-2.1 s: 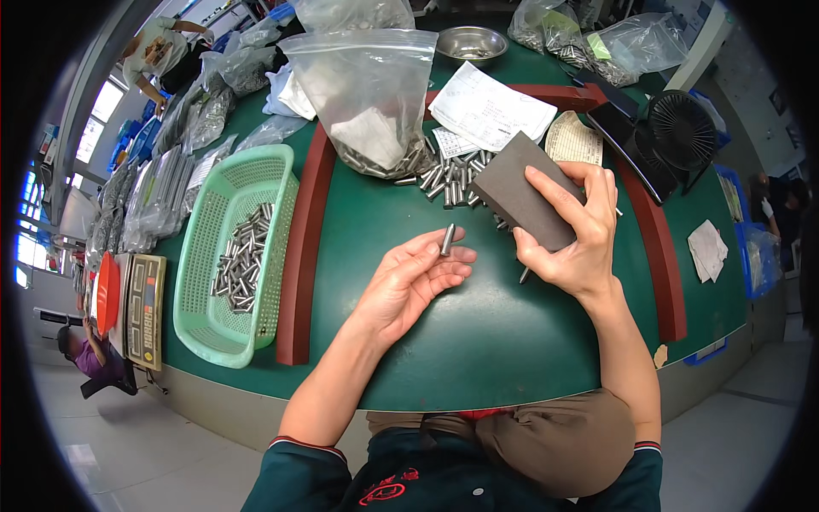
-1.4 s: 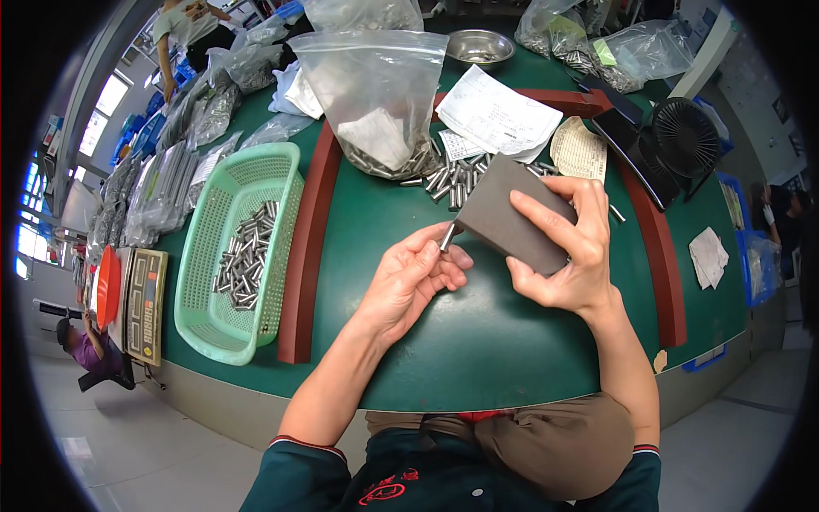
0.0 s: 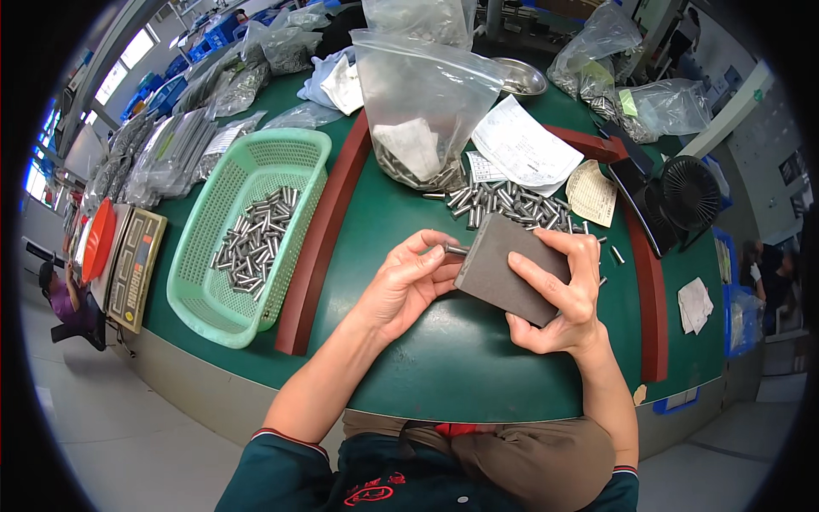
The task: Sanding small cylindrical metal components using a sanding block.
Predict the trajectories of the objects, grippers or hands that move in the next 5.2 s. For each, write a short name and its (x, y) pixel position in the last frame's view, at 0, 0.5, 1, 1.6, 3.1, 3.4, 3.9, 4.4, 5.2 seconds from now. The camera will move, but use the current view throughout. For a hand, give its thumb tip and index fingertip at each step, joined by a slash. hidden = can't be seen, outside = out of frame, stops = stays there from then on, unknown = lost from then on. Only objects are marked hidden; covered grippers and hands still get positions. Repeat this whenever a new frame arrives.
dark gray sanding block: (514, 270) (514, 270) (503, 278) (500, 281) (572, 224) (569, 225) (553, 236) (518, 260) (511, 260)
left hand: (433, 246)/(447, 242) (428, 246)/(446, 240) (439, 252)/(450, 254) (437, 253)/(446, 252) (451, 256)/(466, 245) (454, 268)/(466, 261) (454, 259)/(457, 253) (455, 264)/(464, 254) (459, 275)/(463, 268)
right hand: (513, 311)/(507, 259) (513, 313)/(507, 258) (504, 319)/(493, 268) (504, 324)/(491, 274) (563, 260)/(583, 207) (560, 260)/(578, 207) (537, 277)/(553, 217) (510, 303)/(520, 246) (500, 303)/(513, 248)

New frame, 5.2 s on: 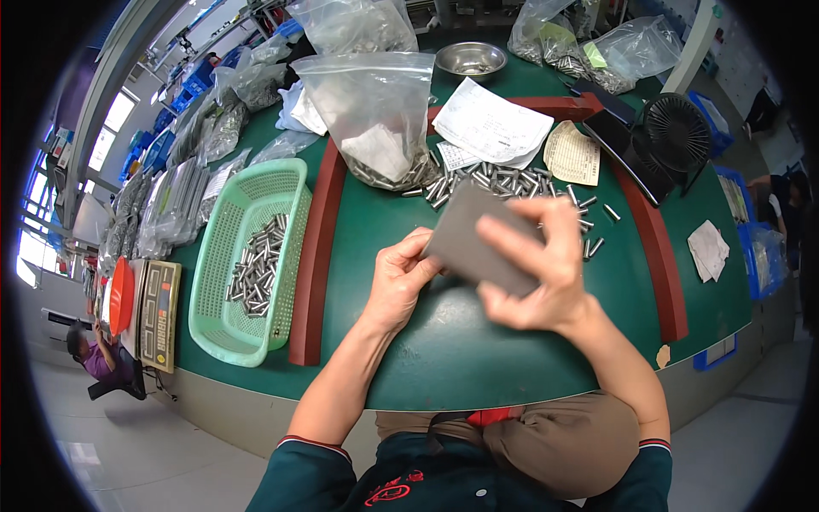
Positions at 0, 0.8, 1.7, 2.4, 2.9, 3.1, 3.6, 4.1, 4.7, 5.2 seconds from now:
dark gray sanding block: (486, 238) (462, 266) (497, 207) (447, 271) (450, 264) (505, 200) (504, 203) (492, 207) (490, 216) (493, 217)
left hand: (446, 262)/(450, 255) (435, 258)/(442, 245) (449, 270)/(455, 268) (435, 261)/(440, 256) (423, 250)/(434, 246) (445, 275)/(447, 269) (445, 274)/(456, 277) (441, 270)/(454, 276) (438, 261)/(453, 260) (442, 268)/(453, 265)
right hand: (488, 283)/(482, 225) (467, 313)/(452, 254) (487, 242)/(499, 190) (455, 312)/(439, 264) (453, 307)/(444, 254) (502, 240)/(514, 179) (497, 240)/(507, 177) (489, 248)/(495, 187) (485, 262)/(491, 199) (493, 260)/(497, 198)

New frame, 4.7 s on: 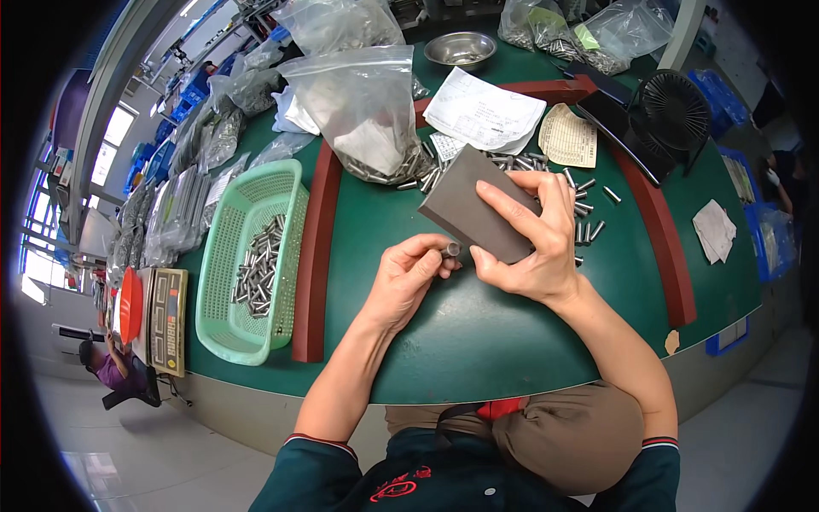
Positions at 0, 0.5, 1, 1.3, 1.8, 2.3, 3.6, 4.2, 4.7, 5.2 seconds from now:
dark gray sanding block: (480, 205) (483, 205) (487, 198) (505, 187) (480, 201) (482, 201) (449, 253) (486, 205) (489, 203) (451, 263)
small steel pin: (452, 251) (447, 254) (450, 264) (448, 257) (443, 258) (453, 272) hidden (434, 258) stops
left hand: (433, 253)/(447, 251) (437, 259)/(448, 257) (439, 268)/(448, 269) (441, 257)/(450, 257) (430, 265)/(447, 263) (442, 272)/(455, 272) (435, 260)/(434, 250) (427, 261)/(428, 250) (429, 264)/(422, 258) (430, 260)/(434, 248)
right hand: (478, 251)/(479, 187) (487, 249)/(485, 186) (485, 237)/(490, 179) (492, 227)/(498, 169) (488, 242)/(485, 179) (486, 238)/(483, 175) (467, 273)/(462, 208) (482, 260)/(477, 197) (485, 245)/(489, 181) (471, 289)/(454, 228)

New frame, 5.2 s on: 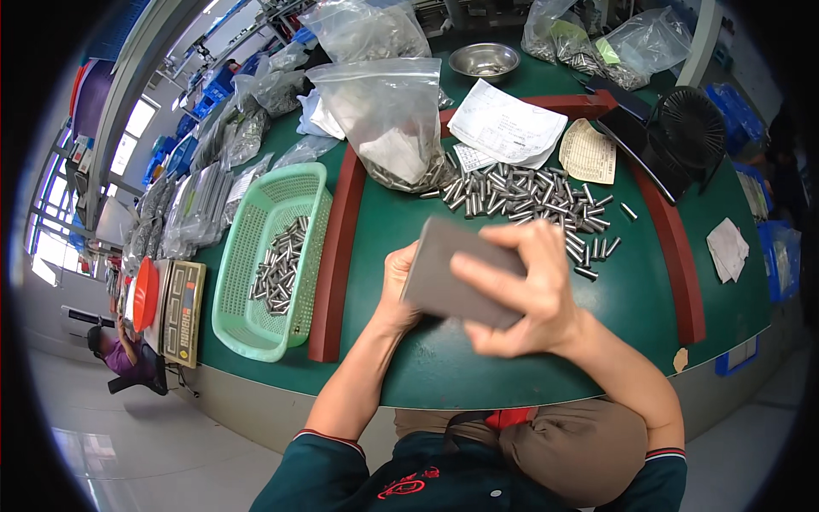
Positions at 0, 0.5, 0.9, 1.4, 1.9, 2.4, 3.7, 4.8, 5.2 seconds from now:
dark gray sanding block: (465, 273) (527, 198) (540, 188) (537, 189) (540, 193) (539, 192) (570, 177) (570, 175) (580, 167)
small steel pin: (444, 267) (447, 268) (446, 258) (448, 258) (458, 269) (452, 306) (458, 305) (309, 219) hidden
left hand: (444, 269)/(449, 257) (448, 277)/(446, 267) (448, 271)/(445, 258) (454, 268)/(449, 255) (457, 279)/(455, 267) (436, 312)/(444, 299) (429, 306)/(431, 294) (291, 232)/(315, 222) (350, 222)/(375, 226)
right hand: (483, 299)/(469, 239) (519, 237)/(531, 175) (537, 223)/(546, 166) (533, 225)/(542, 167) (535, 227)/(543, 170) (536, 220)/(543, 168) (565, 199)/(571, 155) (565, 201)/(574, 152) (578, 193)/(587, 147)

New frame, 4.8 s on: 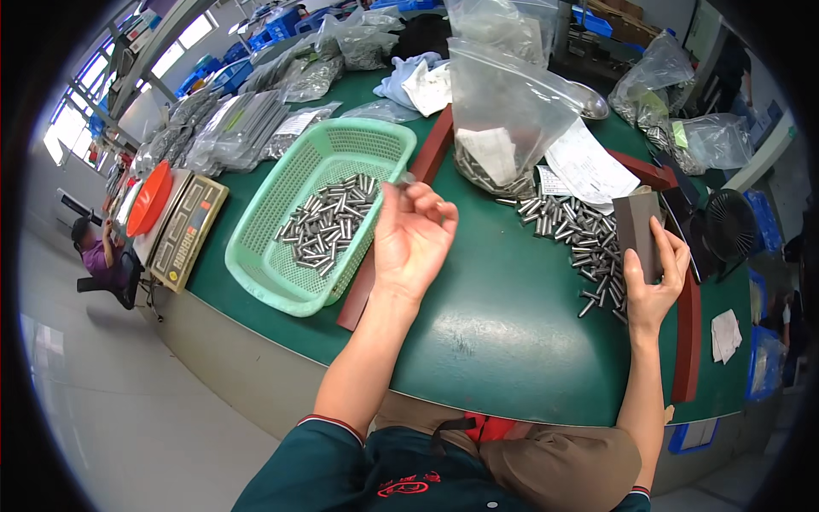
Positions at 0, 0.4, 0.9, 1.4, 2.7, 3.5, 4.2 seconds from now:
dark gray sanding block: (639, 237) (648, 234) (679, 236) (686, 241) (716, 238) (708, 234) (571, 271)
small steel pin: (586, 308) (586, 308) (586, 308) (586, 308) (586, 308) (565, 308) (515, 252)
left hand: (378, 187)/(407, 188) (448, 202)/(467, 215) (476, 217)/(492, 233) (495, 228)/(516, 246) (551, 324)/(549, 314) (543, 306)/(544, 294) (500, 253)/(503, 244)
right hand: (627, 257)/(649, 220) (638, 253)/(659, 220) (673, 250)/(690, 225) (691, 254)/(702, 233) (715, 249)/(727, 236) (705, 246)/(719, 228) (566, 310)/(566, 259)

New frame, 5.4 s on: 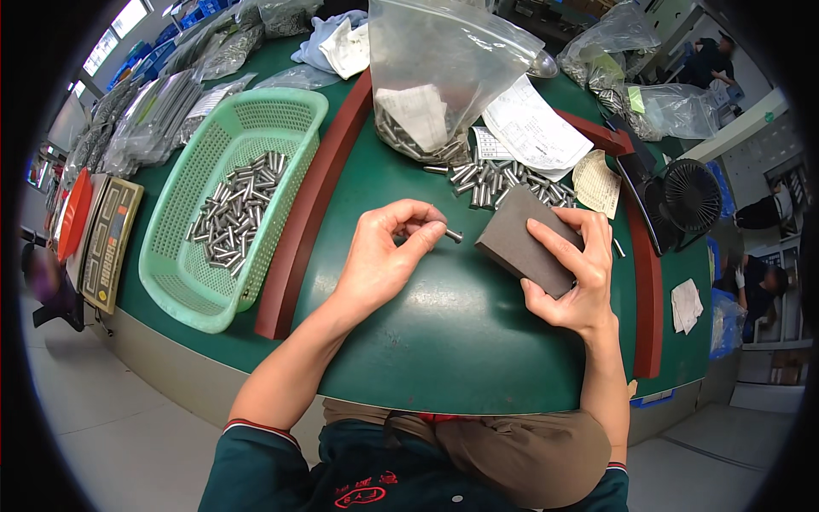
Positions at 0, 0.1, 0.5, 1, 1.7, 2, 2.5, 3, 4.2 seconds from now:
dark gray sanding block: (531, 242) (532, 242) (525, 248) (516, 257) (555, 231) (558, 229) (556, 229) (560, 230) (521, 237)
small steel pin: (450, 233) (451, 235) (448, 235) (457, 251) (462, 252) (463, 251) (454, 251) (419, 219) (442, 235)
left hand: (437, 228)/(437, 224) (438, 228)/(437, 225) (437, 232)/(437, 226) (445, 244)/(449, 236) (448, 243)/(452, 239) (451, 239)/(451, 239) (451, 231)/(439, 244) (411, 197)/(405, 223) (427, 205)/(437, 231)
right hand: (531, 286)/(530, 224) (531, 286)/(531, 224) (524, 293)/(521, 233) (515, 302)/(511, 243) (545, 264)/(560, 216) (548, 262)/(563, 214) (551, 260)/(565, 209) (548, 262)/(563, 215) (501, 289)/(515, 230)

